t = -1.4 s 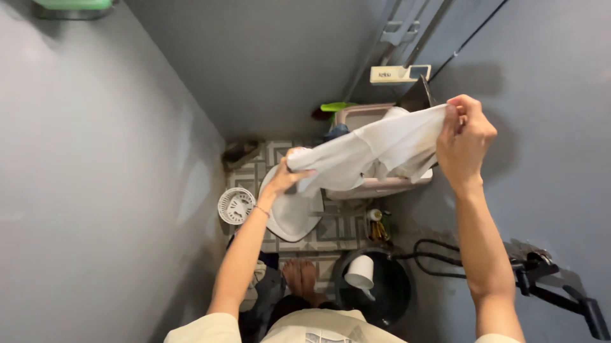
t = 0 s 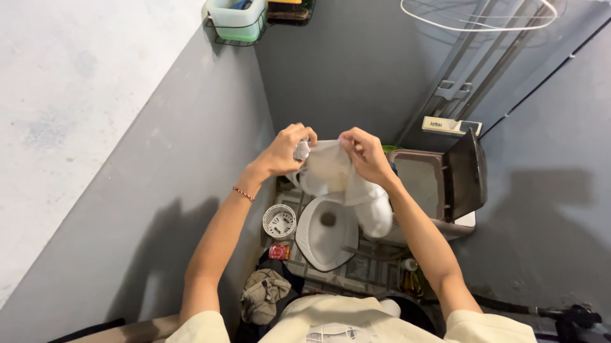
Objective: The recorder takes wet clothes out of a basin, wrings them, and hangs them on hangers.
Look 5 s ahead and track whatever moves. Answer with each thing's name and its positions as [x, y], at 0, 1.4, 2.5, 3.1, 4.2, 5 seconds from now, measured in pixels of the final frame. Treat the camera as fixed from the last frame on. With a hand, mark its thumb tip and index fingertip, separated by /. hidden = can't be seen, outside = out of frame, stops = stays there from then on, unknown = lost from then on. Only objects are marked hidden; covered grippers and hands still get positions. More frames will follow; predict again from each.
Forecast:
white garment with elastic band: [339, 179] [331, 147] [312, 142] [299, 179] [331, 158] [286, 155]
thick white hanger: [477, 21] outside [458, 45] [372, 143] [386, 124] [301, 113]
left hand: [310, 163]/[312, 143] [322, 127]/[330, 118] [287, 123]/[297, 104] [304, 149]/[308, 139] [389, 122]/[362, 110] [301, 99]/[293, 102]
right hand: [344, 141]/[342, 142] outside [464, 13]/[474, 3] [363, 123]/[369, 119] [351, 141]/[352, 132] [321, 164]/[325, 141]

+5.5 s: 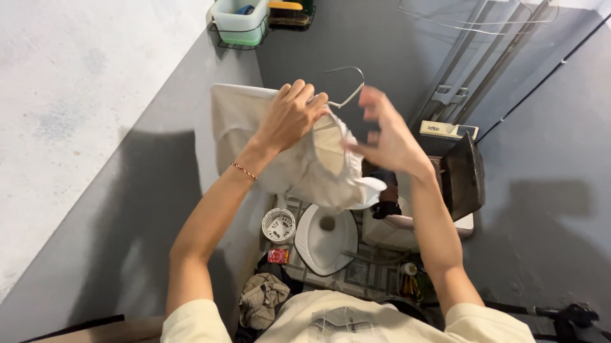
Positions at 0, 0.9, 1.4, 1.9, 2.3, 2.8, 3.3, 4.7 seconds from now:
white garment with elastic band: [296, 160] [304, 152] [255, 185] [134, 298] outside outside outside hidden
thick white hanger: [334, 103] [304, 90] [224, 124] [36, 239] outside outside outside hidden
left hand: [328, 112]/[319, 104] [274, 129]/[253, 116] [203, 133]/[194, 130] [31, 311]/[18, 331] outside outside outside [393, 214]/[393, 195]
right hand: [346, 158]/[352, 105] [307, 35]/[340, 47] [171, 73]/[212, 53] [74, 168]/[32, 143] [29, 231]/[110, 209] outside outside [433, 249]/[436, 255]

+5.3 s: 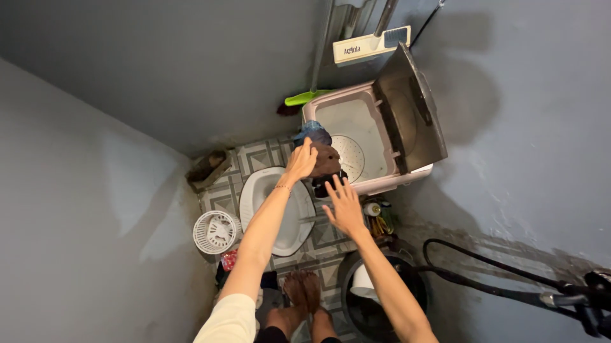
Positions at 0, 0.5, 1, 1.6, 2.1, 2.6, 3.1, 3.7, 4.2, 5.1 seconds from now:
brown underwear: [325, 159] [347, 132] [304, 186] [210, 235] [135, 295] [175, 310] outside outside outside [170, 313]
thin wire hanger: hidden hidden hidden hidden hidden hidden hidden hidden outside [269, 116]
left hand: [314, 148]/[310, 143] [338, 98]/[336, 94] [308, 141]/[307, 111] [59, 117]/[19, 120] [34, 95]/outside [171, 192]/[153, 172] [119, 192]/[117, 178] [62, 215]/[16, 186] [4, 180]/outside [153, 242]/[141, 232]
right hand: [324, 206]/[328, 182] [321, 207]/[326, 183] [352, 199]/[344, 161] [362, 162]/[363, 105] [168, 206]/[147, 129] [119, 125]/[87, 28] outside outside unknown

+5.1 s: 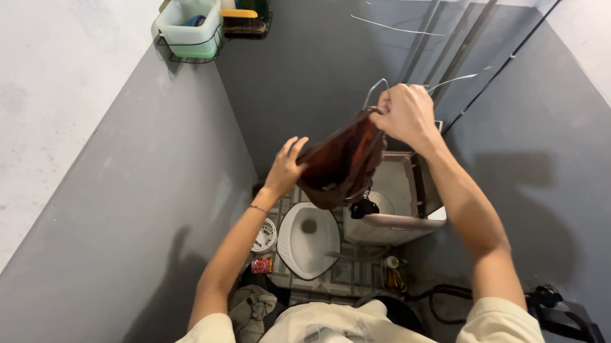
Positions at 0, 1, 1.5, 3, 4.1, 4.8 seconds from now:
brown underwear: [344, 164] [308, 183] [300, 166] [262, 170] [235, 161] [54, 267]
thin wire hanger: [425, 91] [380, 161] [338, 155] [279, 91] [224, 75] outside
left hand: [303, 162]/[307, 150] [308, 164]/[329, 137] [322, 147]/[321, 132] [281, 98]/[274, 89] [207, 99]/[195, 107] outside
right hand: [375, 115]/[388, 113] [338, 138]/[343, 140] [350, 136]/[323, 130] [329, 163]/[329, 128] [199, 46]/[226, 25] [39, 119]/[92, 109]

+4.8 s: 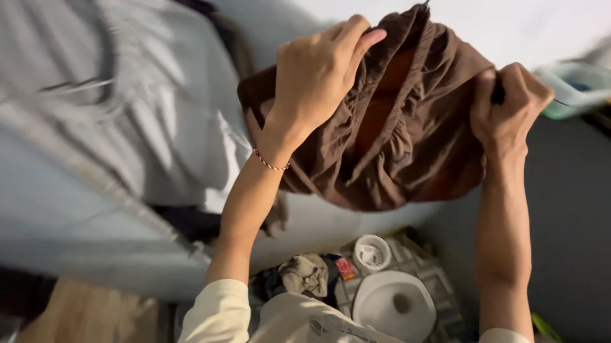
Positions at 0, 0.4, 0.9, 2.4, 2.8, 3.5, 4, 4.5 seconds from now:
brown underwear: [387, 124] [249, 113] [205, 122] hidden hidden hidden hidden hidden
dark navy underwear: [480, 339] [480, 339] [480, 339] [480, 339] outside outside outside outside
left hand: [379, 37]/[356, 39] [186, 37]/outside [153, 72]/[113, 43] [453, 337]/[457, 335] [435, 322]/[438, 321] [450, 335]/[459, 332] [489, 340]/[498, 338] outside
right hand: [484, 68]/[498, 88] [310, 20]/[328, 50] [160, 7]/[175, 20] outside outside outside outside outside

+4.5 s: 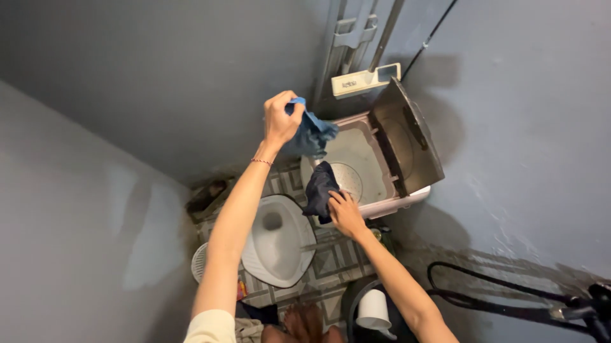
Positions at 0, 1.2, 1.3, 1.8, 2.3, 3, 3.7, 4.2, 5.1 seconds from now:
thin wire hanger: hidden outside outside outside [210, 265] [202, 268] [159, 220] [102, 230] [112, 247]
dark navy underwear: [322, 189] [317, 203] stops
blue patterned underwear: [310, 133] outside outside outside outside outside hidden outside outside
left hand: [297, 98]/[294, 100] [171, 184]/[183, 154] [156, 200]/[173, 163] [82, 235]/[99, 175] [88, 254]/[115, 198] [165, 278]/[180, 233] [106, 273]/[96, 243] [61, 243]/[72, 220] [124, 234]/[93, 202]
right hand: [330, 210]/[330, 201] outside outside outside [186, 209]/[196, 204] [189, 228]/[192, 225] [206, 238]/[187, 223] [263, 211]/[229, 191] [62, 297]/[29, 190]

